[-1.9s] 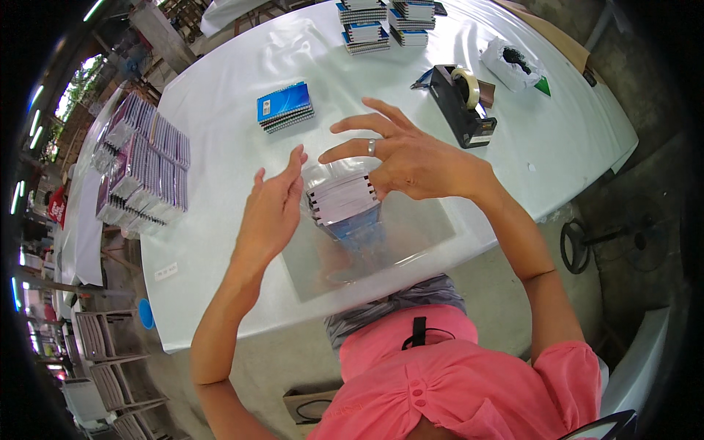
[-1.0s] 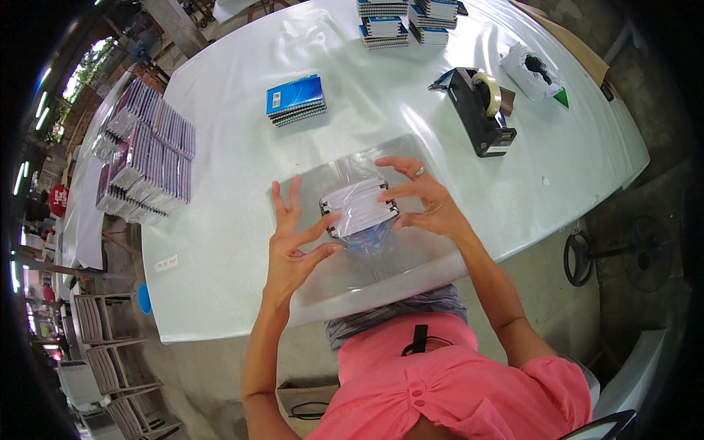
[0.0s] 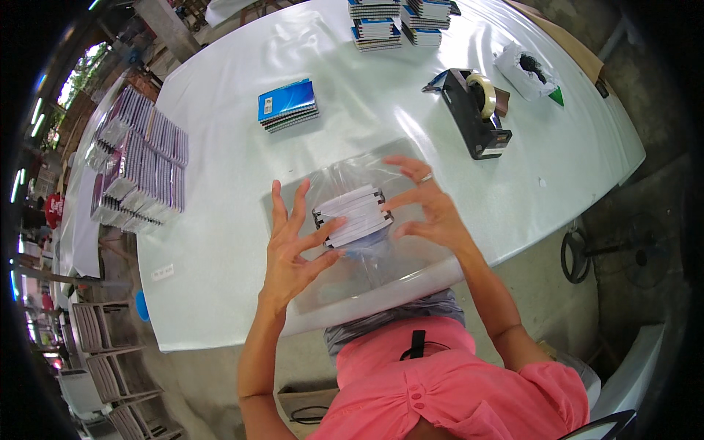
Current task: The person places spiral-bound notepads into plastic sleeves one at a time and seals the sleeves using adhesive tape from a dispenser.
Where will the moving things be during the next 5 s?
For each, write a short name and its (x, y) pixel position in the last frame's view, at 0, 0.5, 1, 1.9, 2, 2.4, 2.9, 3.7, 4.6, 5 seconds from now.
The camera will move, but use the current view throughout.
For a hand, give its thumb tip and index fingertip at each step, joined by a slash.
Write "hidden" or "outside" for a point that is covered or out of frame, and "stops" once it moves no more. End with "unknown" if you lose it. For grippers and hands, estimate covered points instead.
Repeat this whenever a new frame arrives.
plastic-wrapped bundle of spiral notepads: (353, 220) (352, 219) (350, 219) (358, 226) (358, 227) (359, 227) (362, 228) (356, 225) (371, 222) (331, 225)
left hand: (330, 255)/(339, 222) (344, 243)/(343, 220) (346, 217)/(327, 172) (338, 258)/(350, 197) (337, 260)/(350, 197) (338, 256)/(355, 206) (339, 255)/(353, 208) (342, 254)/(355, 208) (378, 261)/(369, 174) (324, 255)/(323, 165)
right hand: (396, 235)/(394, 204) (372, 238)/(369, 223) (360, 218)/(366, 201) (369, 220)/(352, 204) (379, 229)/(354, 211) (412, 216)/(396, 200) (498, 121)/(496, 127) (384, 219)/(387, 232) (381, 245)/(393, 248) (400, 232)/(405, 234)

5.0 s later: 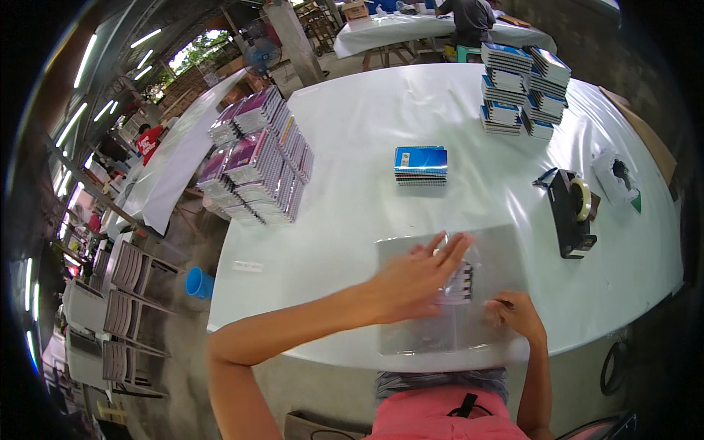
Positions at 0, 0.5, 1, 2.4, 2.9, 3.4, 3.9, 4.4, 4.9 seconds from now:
plastic-wrapped bundle of spiral notepads: (451, 284) (231, 138) (217, 150) (214, 160) (215, 191) (398, 316) (431, 314) stops
left hand: (432, 307)/(462, 233) (224, 177)/(233, 128) (216, 176)/(199, 138) (216, 184)/(197, 150) (215, 183)/(188, 144) (407, 306)/(422, 250) (443, 292)/(435, 253) (447, 289)/(437, 249) (446, 289)/(436, 247)
right hand: (489, 307)/(491, 310) (493, 297)/(492, 305) (500, 295)/(498, 305) (502, 292)/(498, 300) (502, 295)/(499, 304) (436, 318)/(438, 279) (459, 299)/(466, 287) (456, 306)/(453, 304) (456, 307)/(452, 307)

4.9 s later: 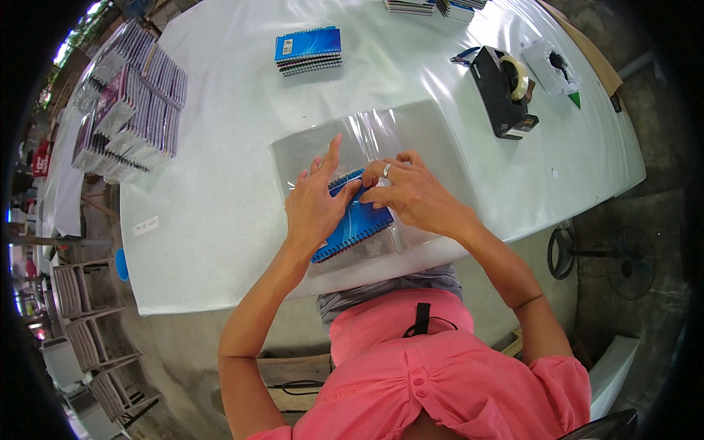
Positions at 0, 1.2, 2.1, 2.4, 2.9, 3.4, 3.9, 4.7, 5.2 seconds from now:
plastic-wrapped bundle of spiral notepads: (351, 219) (348, 217) (348, 221) (349, 217) (348, 220) (348, 219) (347, 215) (296, 241) (311, 218)
left hand: (360, 183)/(336, 135) (353, 202)/(335, 129) (353, 202)/(334, 130) (353, 202)/(335, 129) (353, 202)/(336, 131) (352, 203)/(336, 132) (352, 204)/(331, 133) (287, 269)/(296, 192) (330, 236)/(268, 191)
right hand: (377, 204)/(372, 204) (378, 206)/(376, 201) (371, 203)/(364, 197) (378, 196)/(372, 192) (369, 202)/(366, 198) (372, 202)/(369, 201) (377, 194)/(376, 188) (360, 199)/(343, 137) (339, 238)/(315, 169)

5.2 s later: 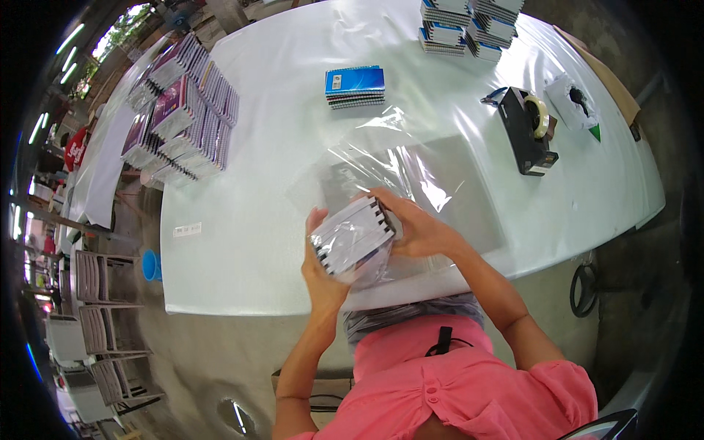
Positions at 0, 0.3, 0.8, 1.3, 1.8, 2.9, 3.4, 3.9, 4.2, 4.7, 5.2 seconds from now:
plastic-wrapped bundle of spiral notepads: (353, 239) (363, 227) (362, 226) (361, 226) (360, 220) (362, 223) (357, 230) (363, 220) stops
left hand: (368, 257)/(316, 212) (355, 268)/(306, 219) (356, 253)/(358, 222) (353, 229)/(357, 203) (352, 221)/(343, 179) (347, 221)/(368, 194) (349, 220)/(375, 197) (343, 218)/(364, 174) (344, 218)/(358, 184) (344, 254)/(361, 199) (342, 247)/(364, 198)
right hand: (376, 259)/(360, 196) (400, 251)/(391, 186) (378, 245)/(376, 224) (365, 224)/(372, 214) (363, 213)/(370, 181) (370, 247)/(376, 231) (387, 252)/(383, 239) (385, 224)/(381, 182) (371, 214)/(360, 198) (371, 214)/(359, 202) (377, 242)/(369, 254)

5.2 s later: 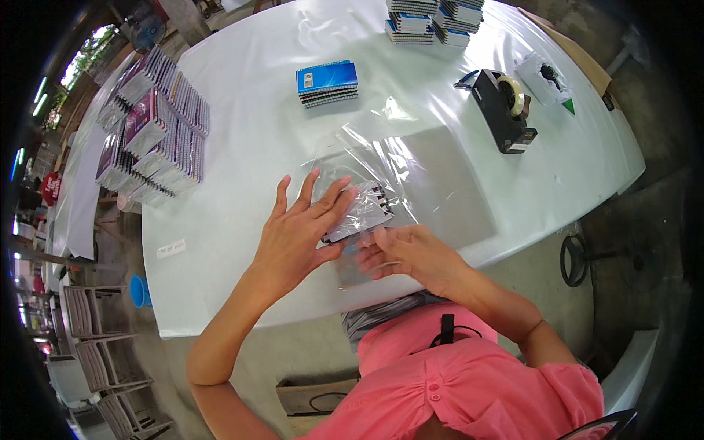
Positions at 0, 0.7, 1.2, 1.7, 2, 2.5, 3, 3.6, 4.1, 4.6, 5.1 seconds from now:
plastic-wrapped bundle of spiral notepads: (355, 216) (360, 220) (360, 209) (357, 211) (181, 124) (93, 142) (99, 150) (109, 140) (109, 131) stops
clear plastic sleeves: (400, 198) (400, 198) (401, 182) (395, 190) (389, 190) (388, 192) (377, 192) (377, 192) (388, 194) (395, 189) (389, 198)
left hand: (334, 244)/(352, 191) (335, 248)/(358, 191) (359, 257)/(354, 167) (355, 235)/(334, 156) (186, 184)/(177, 96) (102, 168)/(95, 122) (84, 180)/(82, 175) (85, 173)/(100, 155) (251, 211)/(234, 177) (391, 242)/(393, 210) (359, 160)/(341, 141)
right hand: (371, 234)/(364, 248) (372, 243)/(366, 247) (373, 225)/(383, 236) (417, 179)/(427, 187) (425, 179)/(430, 177) (426, 181)/(430, 178) (254, 140)/(241, 117) (155, 145)/(156, 109) (423, 135)/(410, 123) (461, 216)/(453, 201) (385, 102)/(383, 91)

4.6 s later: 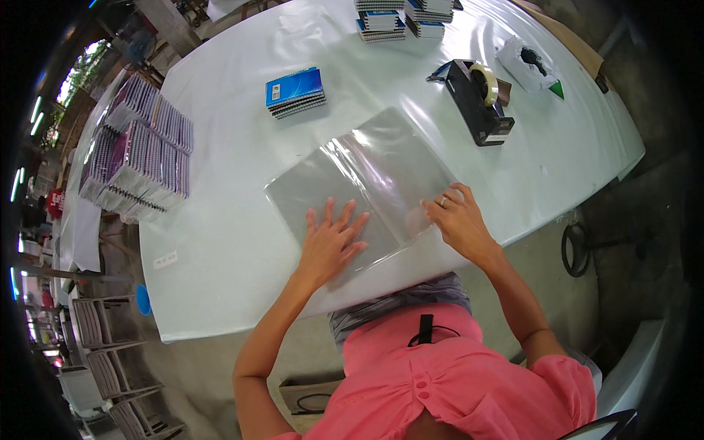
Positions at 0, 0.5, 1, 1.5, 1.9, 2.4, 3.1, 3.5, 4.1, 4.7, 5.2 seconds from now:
stack of blue spiral notepads: (296, 92) (296, 92) (297, 103) (295, 111) (296, 115) (295, 117) (294, 113) (330, 157) (354, 184) stops
left hand: (364, 245)/(364, 213) (324, 167)/(308, 149) (297, 109)/(286, 111) (301, 130)/(259, 107) (301, 131)/(262, 107) (293, 144)/(270, 114) (289, 137)/(264, 109) (306, 161)/(297, 156) (339, 194)/(312, 180) (339, 271)/(340, 249) (349, 244)/(325, 213)
right hand: (434, 215)/(424, 200) (348, 105)/(347, 94) (280, 94)/(303, 82) (306, 107)/(304, 80) (301, 135)/(298, 93) (303, 132)/(300, 90) (299, 128)/(302, 88) (325, 143)/(332, 147) (353, 191)/(375, 177) (448, 197)/(459, 194) (414, 217)/(404, 202)

